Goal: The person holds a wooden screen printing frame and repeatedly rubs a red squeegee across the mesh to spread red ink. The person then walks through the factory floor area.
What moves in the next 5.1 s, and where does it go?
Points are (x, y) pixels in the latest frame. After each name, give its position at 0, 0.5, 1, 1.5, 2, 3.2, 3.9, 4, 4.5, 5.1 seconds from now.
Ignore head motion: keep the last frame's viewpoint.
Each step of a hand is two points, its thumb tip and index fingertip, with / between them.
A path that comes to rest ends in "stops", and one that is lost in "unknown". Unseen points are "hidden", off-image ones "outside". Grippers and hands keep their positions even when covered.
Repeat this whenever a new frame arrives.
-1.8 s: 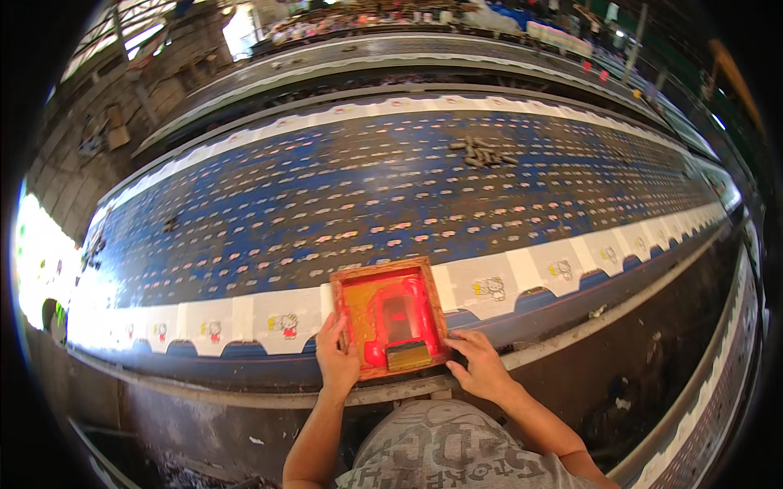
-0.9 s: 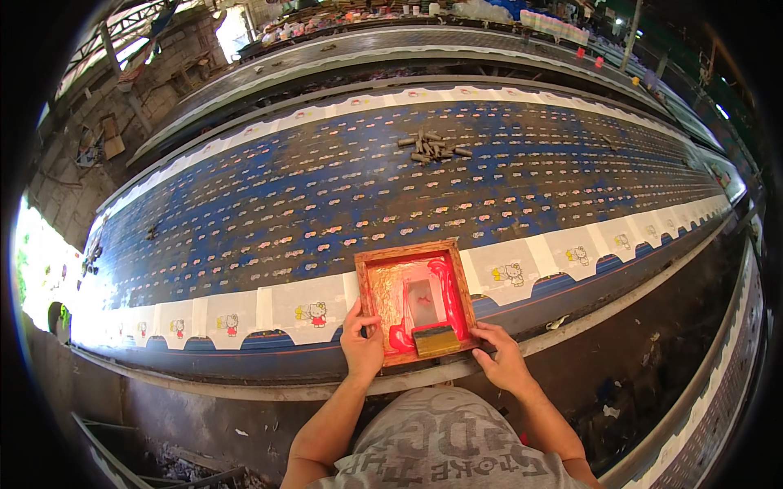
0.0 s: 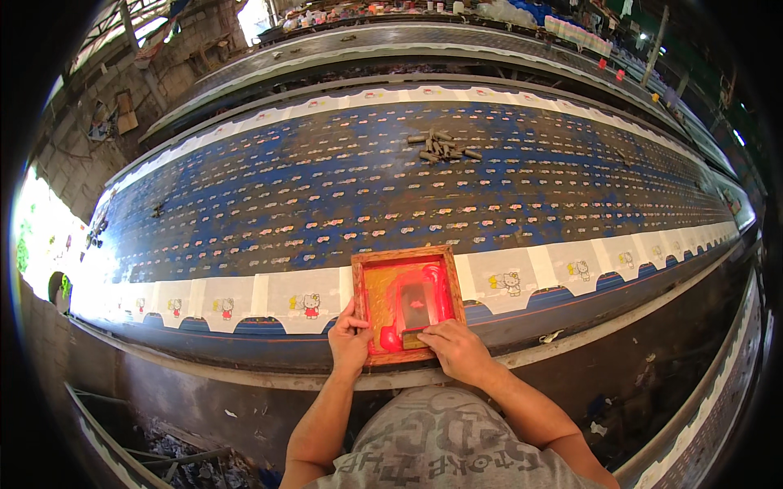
wooden screen printing frame: (407, 306) (408, 307) (408, 307) (409, 306) (460, 298) (494, 292) (495, 295) (495, 294) (497, 294) (508, 290)
small wooden squeegee: (422, 339) (425, 322) (419, 297) (418, 346) (475, 338) (522, 324) (516, 271) (514, 274) (519, 325) (526, 329)
left hand: (370, 330)/(367, 326) (372, 331)/(370, 330) (374, 333)/(371, 331) (373, 330)/(371, 331) (420, 323)/(418, 326) (460, 321)/(457, 318) (459, 321)/(460, 319) (461, 321)/(460, 319) (462, 319)/(464, 319) (470, 317)/(471, 320)
right hand: (435, 349)/(422, 337) (439, 326)/(420, 319) (432, 307)/(412, 295) (428, 361)/(416, 344) (503, 339)/(504, 325) (526, 336)/(516, 322) (522, 277)/(505, 267) (521, 282)/(505, 269) (527, 337)/(511, 324) (550, 333)/(551, 320)

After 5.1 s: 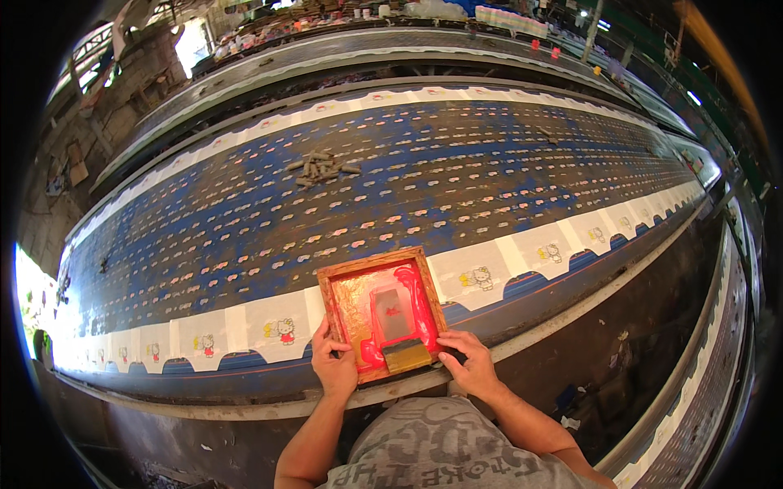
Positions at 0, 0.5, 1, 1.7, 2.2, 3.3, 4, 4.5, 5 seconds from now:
wooden screen printing frame: (384, 314) (462, 290) (474, 291) (468, 291) (469, 290) (492, 279) (543, 262) (534, 266) (537, 265)
small wooden squeegee: (406, 356) (490, 325) (500, 320) (504, 308) (484, 265) (522, 311) (568, 286) (580, 281) (569, 265)
left hand: (350, 345)/(347, 349) (428, 323)/(427, 323) (432, 324)/(429, 321) (437, 320)/(437, 319) (439, 320)/(440, 320) (458, 311)/(461, 312) (511, 293)/(512, 291) (513, 293)/(514, 292) (517, 292)/(518, 291)
right hand: (441, 357)/(440, 342) (514, 328)/(512, 313) (527, 327)/(526, 314) (510, 311)/(494, 307) (490, 269)/(473, 259) (538, 310)/(536, 296) (585, 288)/(583, 276) (578, 297)/(573, 286) (569, 268)/(558, 267)

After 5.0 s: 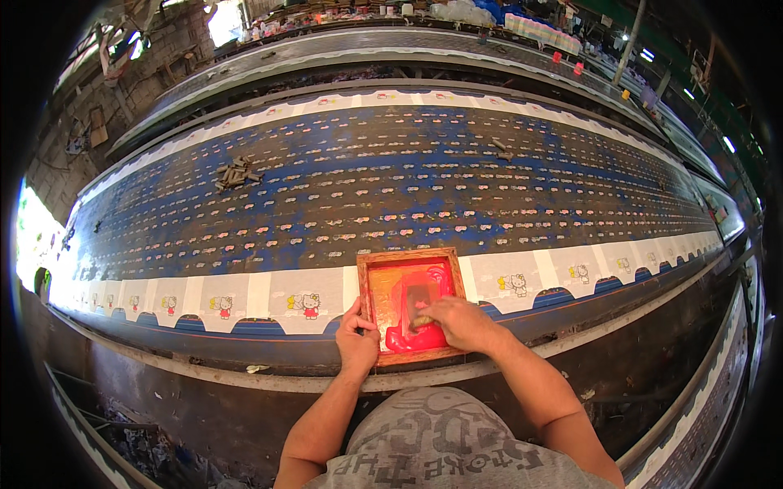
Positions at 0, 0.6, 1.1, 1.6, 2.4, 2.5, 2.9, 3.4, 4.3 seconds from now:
wooden screen printing frame: (412, 307) (413, 309) (412, 309) (475, 297) (510, 294) (500, 295) stops
small wooden squeegee: (428, 319) (424, 331) (426, 346) (494, 335) (529, 327) (529, 327) (527, 321) (521, 275) (526, 325)
left hand: (375, 330)/(373, 330) (377, 332)/(375, 332) (376, 330)/(374, 330) (434, 321)/(436, 321) (468, 319)/(468, 317) stops
right hand: (440, 322)/(421, 317) (437, 343)/(416, 329) (441, 359)/(436, 340) (514, 340)/(516, 324) (551, 334)/(552, 320) (547, 338)/(546, 324) (537, 327)/(526, 316) (529, 277)/(516, 268) (530, 337)/(519, 324)

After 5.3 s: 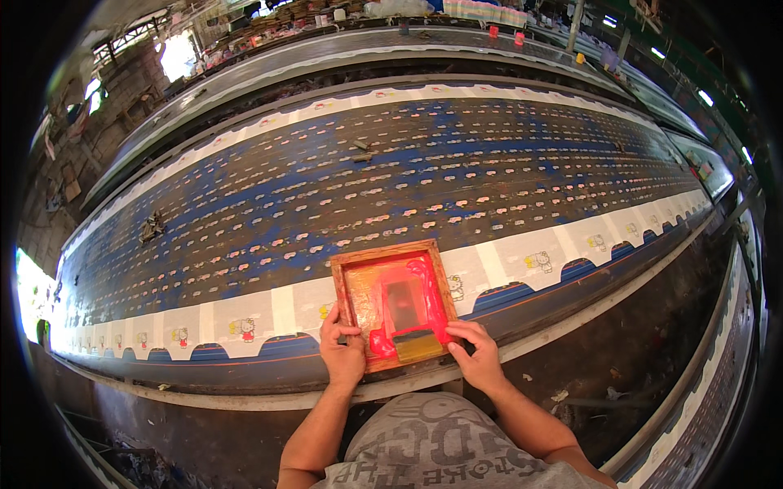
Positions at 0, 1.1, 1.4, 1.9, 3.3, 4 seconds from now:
wooden screen printing frame: (395, 307) (444, 303) (443, 300) (446, 301) (521, 277) (527, 275)
small wooden squeegee: (416, 346) (469, 331) (471, 321) (454, 275) (540, 309) (565, 299)
left hand: (358, 334)/(358, 333) (408, 334)/(407, 332) (408, 330)/(408, 331) (411, 332)/(410, 332) (487, 308)/(490, 304) (501, 305)/(503, 301)
right hand: (450, 346)/(448, 331) (476, 343)/(460, 333) (480, 325)/(460, 321) (462, 280)/(444, 270) (563, 308)/(563, 294) (571, 314)/(571, 301)

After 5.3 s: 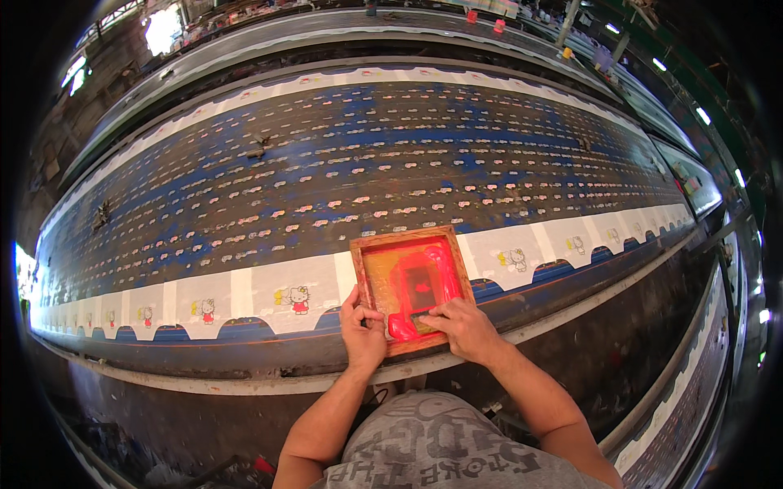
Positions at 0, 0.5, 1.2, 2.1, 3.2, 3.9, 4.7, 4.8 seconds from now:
wooden screen printing frame: (412, 291) (415, 288) (508, 268) (502, 272) (495, 273) (502, 272) (519, 266) (528, 262)
small wooden squeegee: (432, 322) (435, 327) (524, 303) (530, 303) (512, 254) (527, 297) (536, 301) (544, 297)
left hand: (378, 319)/(379, 320) (373, 318)/(374, 315) (470, 298)/(473, 297) (473, 300)/(474, 298) (466, 304)/(469, 303) (474, 299)/(467, 280) (488, 296)/(492, 289) (497, 293)/(502, 287)
right hand: (445, 328)/(423, 319) (461, 328)/(461, 308) (548, 307)/(550, 291) (542, 313)/(535, 301) (521, 255)/(508, 246) (535, 304)/(522, 296) (558, 305)/(557, 289) (565, 301)/(564, 285)

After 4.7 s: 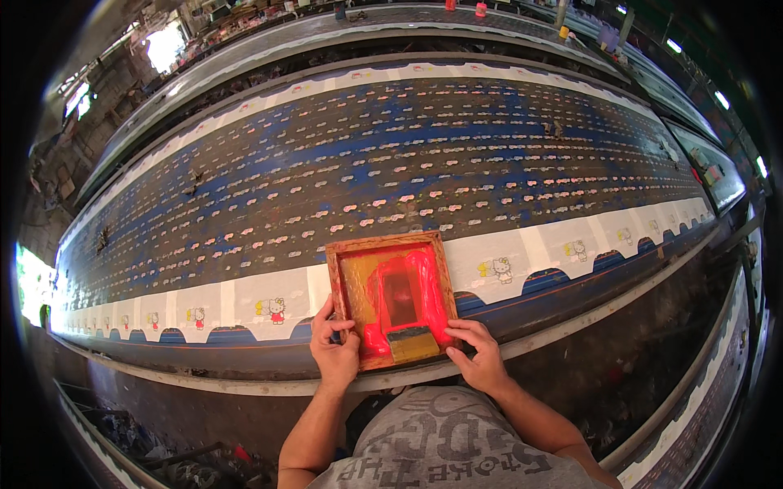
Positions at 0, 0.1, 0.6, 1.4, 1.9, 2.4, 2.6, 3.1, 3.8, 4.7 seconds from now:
wooden screen printing frame: (393, 301) (406, 295) (490, 280) (481, 281) (489, 280) (487, 283) (489, 281) (496, 278) (568, 260) (563, 262)
small wooden squeegee: (412, 345) (427, 340) (506, 318) (508, 318) (504, 273) (509, 304) (511, 316) (515, 316) (582, 293) (591, 284)
left hand: (351, 333)/(352, 326) (365, 330)/(366, 324) (448, 311)/(450, 307) (445, 316)/(443, 314) (453, 315)/(454, 314) (452, 315)/(455, 314) (456, 312)/(456, 299) (456, 313)/(459, 303) (534, 292)/(538, 285) (539, 292)/(543, 288)
right hand: (449, 351)/(448, 331) (462, 347)/(461, 327) (539, 322)/(539, 304) (514, 332)/(503, 317) (516, 277)/(500, 267) (520, 313)/(501, 302) (522, 326)/(506, 314) (545, 318)/(546, 302) (606, 293)/(606, 280) (598, 291)/(590, 283)

